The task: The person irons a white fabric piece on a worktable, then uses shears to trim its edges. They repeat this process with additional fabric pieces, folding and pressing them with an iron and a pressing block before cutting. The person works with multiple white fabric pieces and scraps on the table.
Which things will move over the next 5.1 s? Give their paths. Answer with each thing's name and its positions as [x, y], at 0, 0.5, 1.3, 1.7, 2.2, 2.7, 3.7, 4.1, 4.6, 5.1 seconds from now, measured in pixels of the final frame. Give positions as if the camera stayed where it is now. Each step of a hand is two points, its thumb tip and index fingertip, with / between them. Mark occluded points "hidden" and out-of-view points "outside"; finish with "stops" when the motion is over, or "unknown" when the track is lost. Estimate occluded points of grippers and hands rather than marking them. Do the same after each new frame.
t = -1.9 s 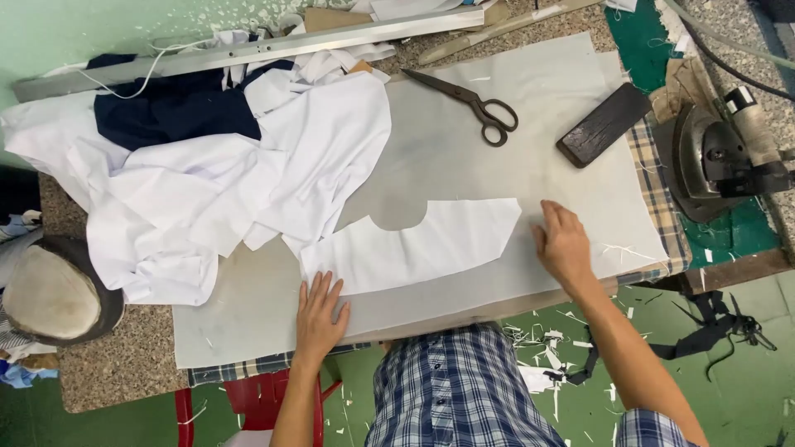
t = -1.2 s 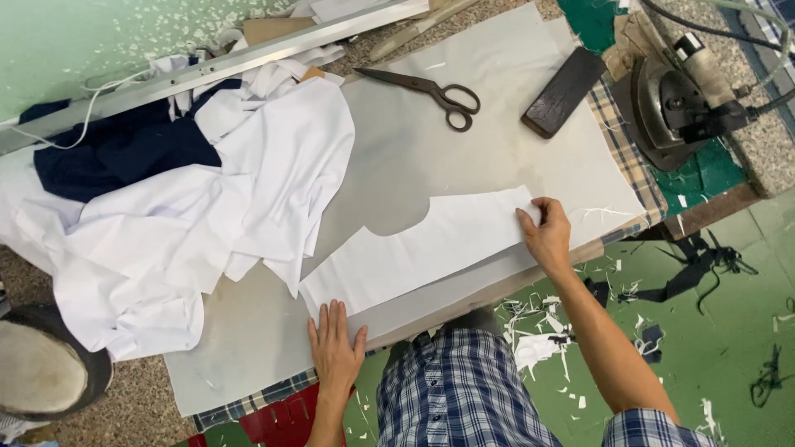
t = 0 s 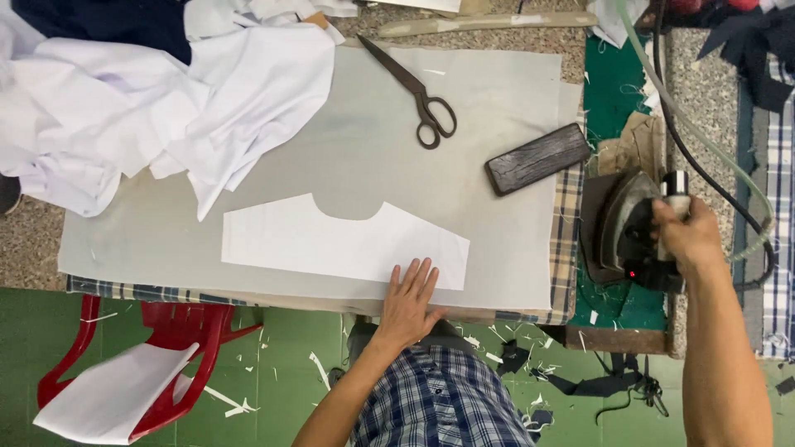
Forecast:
steam iron: [646, 230] [464, 260] [221, 238] [280, 232] [407, 244] [468, 254] [246, 237] [310, 234] [446, 260] [589, 277]
left hand: [447, 309]/[437, 268] [349, 254]/[339, 219] [112, 230]/[82, 214] [218, 246]/[205, 209] [268, 238]/[256, 204] [269, 238]/[257, 204] [147, 237]/[129, 219] [152, 239]/[129, 218] [210, 239]/[184, 218] [396, 273]/[395, 258]
right hand: [656, 202]/[664, 203] [426, 248]/[453, 244] [123, 227]/[162, 221] [205, 210]/[237, 215] [366, 214]/[393, 225] [442, 226]/[469, 234] [145, 241]/[176, 228] [226, 220]/[258, 223] [420, 240]/[447, 245] [614, 246]/[626, 267]

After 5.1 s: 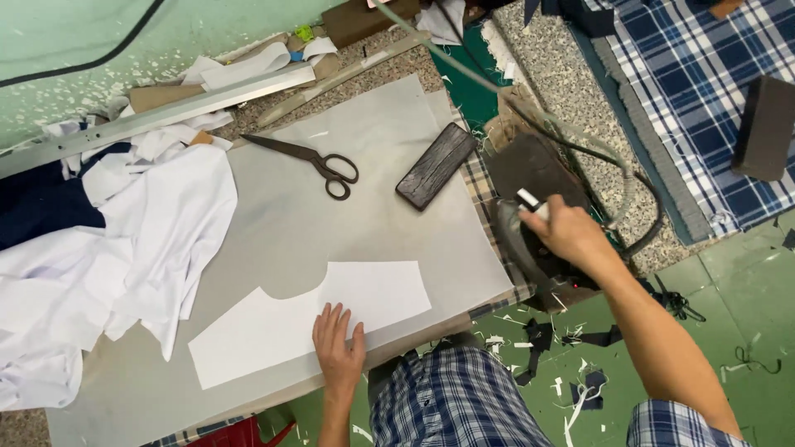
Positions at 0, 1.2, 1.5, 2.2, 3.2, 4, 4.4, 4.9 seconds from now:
white fabric yoke piece with neckline cutout: [308, 320] [305, 319] [292, 322] [254, 331] [237, 339] stops
steam iron: [540, 242] [554, 197] stops
large dark tailor's shears: [312, 156] [311, 162] [331, 188] [338, 303] [335, 303] [335, 304] [319, 304] [340, 303]
left hand: [358, 325]/[350, 313] [415, 297]/[401, 296] [365, 294]/[362, 299] [203, 351]/[217, 364] [207, 385]/[185, 371] [220, 387]/[199, 371] [251, 368]/[233, 364] [263, 341]/[245, 341]
right hand: [522, 214]/[545, 226] [340, 193]/[323, 162] [342, 223]/[361, 195] [347, 343]/[364, 327] [343, 342]/[369, 322] [345, 344]/[373, 323] [339, 340]/[362, 327] [379, 335]/[387, 323]

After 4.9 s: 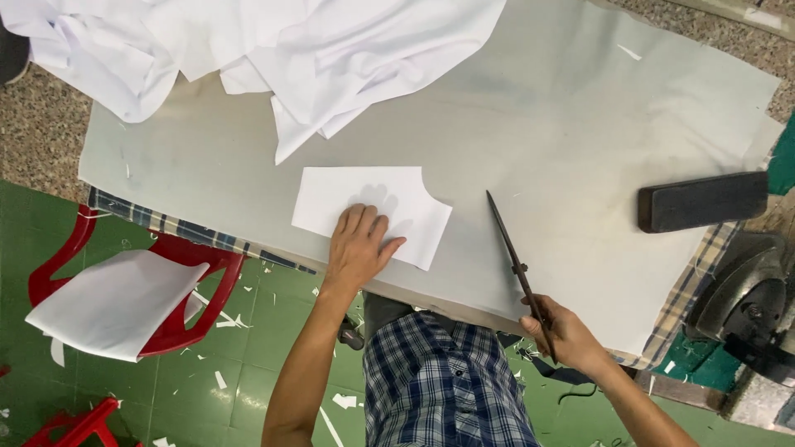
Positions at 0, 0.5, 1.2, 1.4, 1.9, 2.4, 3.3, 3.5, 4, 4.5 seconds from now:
steam iron: [748, 304] [748, 304] [748, 304] [748, 304] [748, 304] [748, 304] [733, 307] [749, 317] [446, 206] [358, 173]
large dark tailor's shears: [518, 269] [493, 291] [488, 281] [522, 264] [579, 206] [572, 211] stops
left hand: [404, 237]/[384, 221] [453, 246]/[439, 209] [452, 246]/[443, 204] [454, 245]/[444, 205] [453, 244]/[436, 231] [432, 237]/[439, 246] [401, 224]/[380, 218] [395, 218]/[375, 208] [354, 228]/[336, 211] [328, 234]/[315, 215]
right hand: [523, 323]/[518, 306] [504, 340]/[494, 335] [492, 327]/[492, 325] [515, 309]/[512, 303] [554, 250]/[587, 235] [519, 251]/[532, 212] [751, 276]/[743, 281] [786, 296]/[760, 303] [425, 214]/[446, 177] [342, 177]/[357, 146]

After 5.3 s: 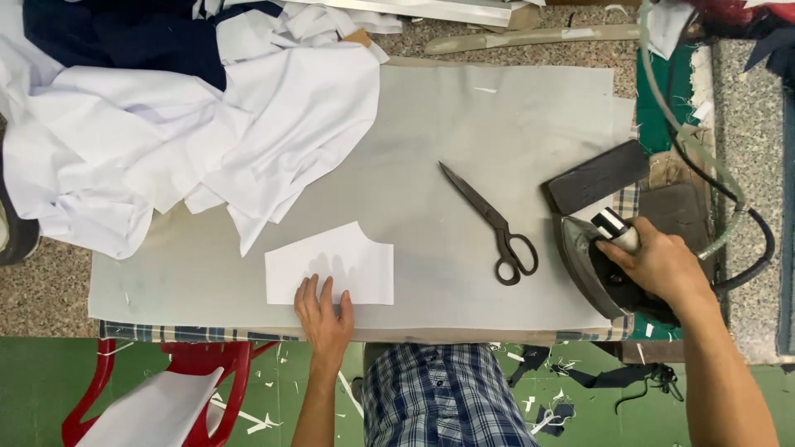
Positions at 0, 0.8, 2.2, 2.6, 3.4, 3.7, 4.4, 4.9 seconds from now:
white fabric yoke piece with neckline cutout: [333, 267] [333, 267] [367, 280] [356, 266] [360, 261] [360, 252] [357, 252] [354, 257]
steam iron: [615, 264] [589, 219] stops
large dark tailor's shears: [496, 222] [496, 222] [496, 222] [496, 222] [486, 232] [468, 299] [462, 315] [466, 328]
dark rectangular pressing block: [596, 178] [595, 164] stops
left hand: [344, 292]/[329, 279] [353, 287]/[338, 283] [300, 264]/[297, 267] [293, 270]/[277, 266] [351, 301]/[347, 296] [354, 290]/[350, 287] [374, 282]/[371, 279] [371, 271]/[375, 261]
right hand: [602, 246]/[629, 246] [572, 207]/[606, 201] [431, 285]/[430, 255] [431, 250]/[433, 222] [491, 283]/[503, 254] [444, 338]/[473, 327] [436, 351]/[460, 350] [453, 371]/[458, 370]

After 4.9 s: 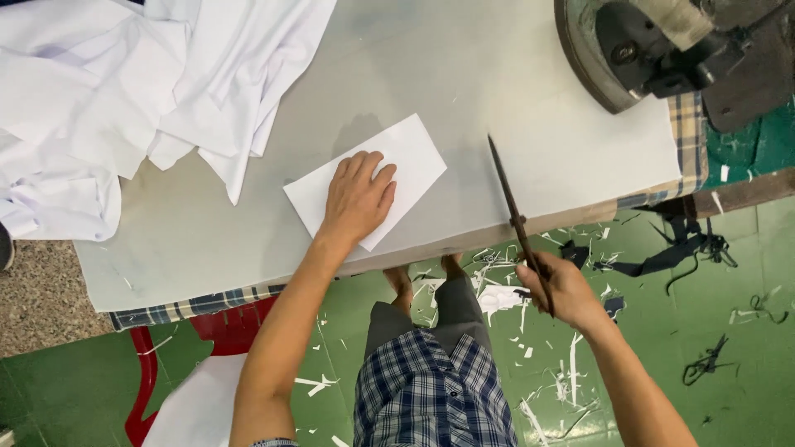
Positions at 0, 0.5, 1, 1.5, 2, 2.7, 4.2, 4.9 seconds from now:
white fabric yoke piece with neckline cutout: [366, 180] [363, 188] [364, 194] [364, 194] [364, 194] [364, 194] [350, 205] outside
large dark tailor's shears: [517, 221] [529, 230] [480, 224] [471, 215] [472, 215] [456, 196] [452, 36] [452, 36]
left hand: [391, 182]/[392, 170] [417, 166]/[407, 164] [419, 176]/[417, 159] [429, 173]/[430, 172] [432, 176]/[432, 170] [430, 174]/[430, 170] [390, 197]/[393, 183] [205, 394]/[204, 376]
right hand: [513, 271]/[516, 271] [550, 282]/[543, 269] [515, 263]/[490, 273] [488, 260]/[482, 265] [482, 261]/[484, 267] [462, 237]/[463, 246] [413, 212]/[415, 130] [214, 402]/[213, 407]

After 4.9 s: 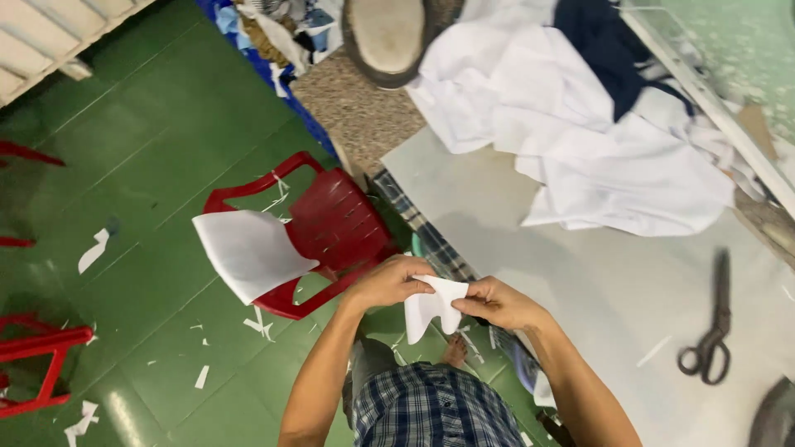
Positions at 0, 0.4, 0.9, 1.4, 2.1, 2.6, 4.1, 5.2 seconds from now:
white fabric yoke piece with neckline cutout: [435, 304] [326, 252] [236, 273] [247, 248] [284, 244] stops
large dark tailor's shears: [718, 325] hidden hidden hidden [734, 281] [743, 273] stops
long tapered white fabric piece: hidden hidden hidden hidden [587, 206] [573, 202] [631, 386] [641, 333]
left hand: [432, 291]/[440, 282] [275, 249]/[279, 260] [101, 300]/[103, 307] [206, 248]/[184, 237] [595, 288]/[603, 259] [564, 191]/[563, 190] [606, 358]/[615, 330] [519, 244]/[536, 245]
right hand: [452, 307]/[437, 306] [270, 287]/[283, 275] [278, 215]/[295, 201] [328, 242]/[337, 223] [714, 312]/[735, 316] [655, 398]/[677, 385] [663, 419]/[700, 416] [708, 439]/[712, 440]

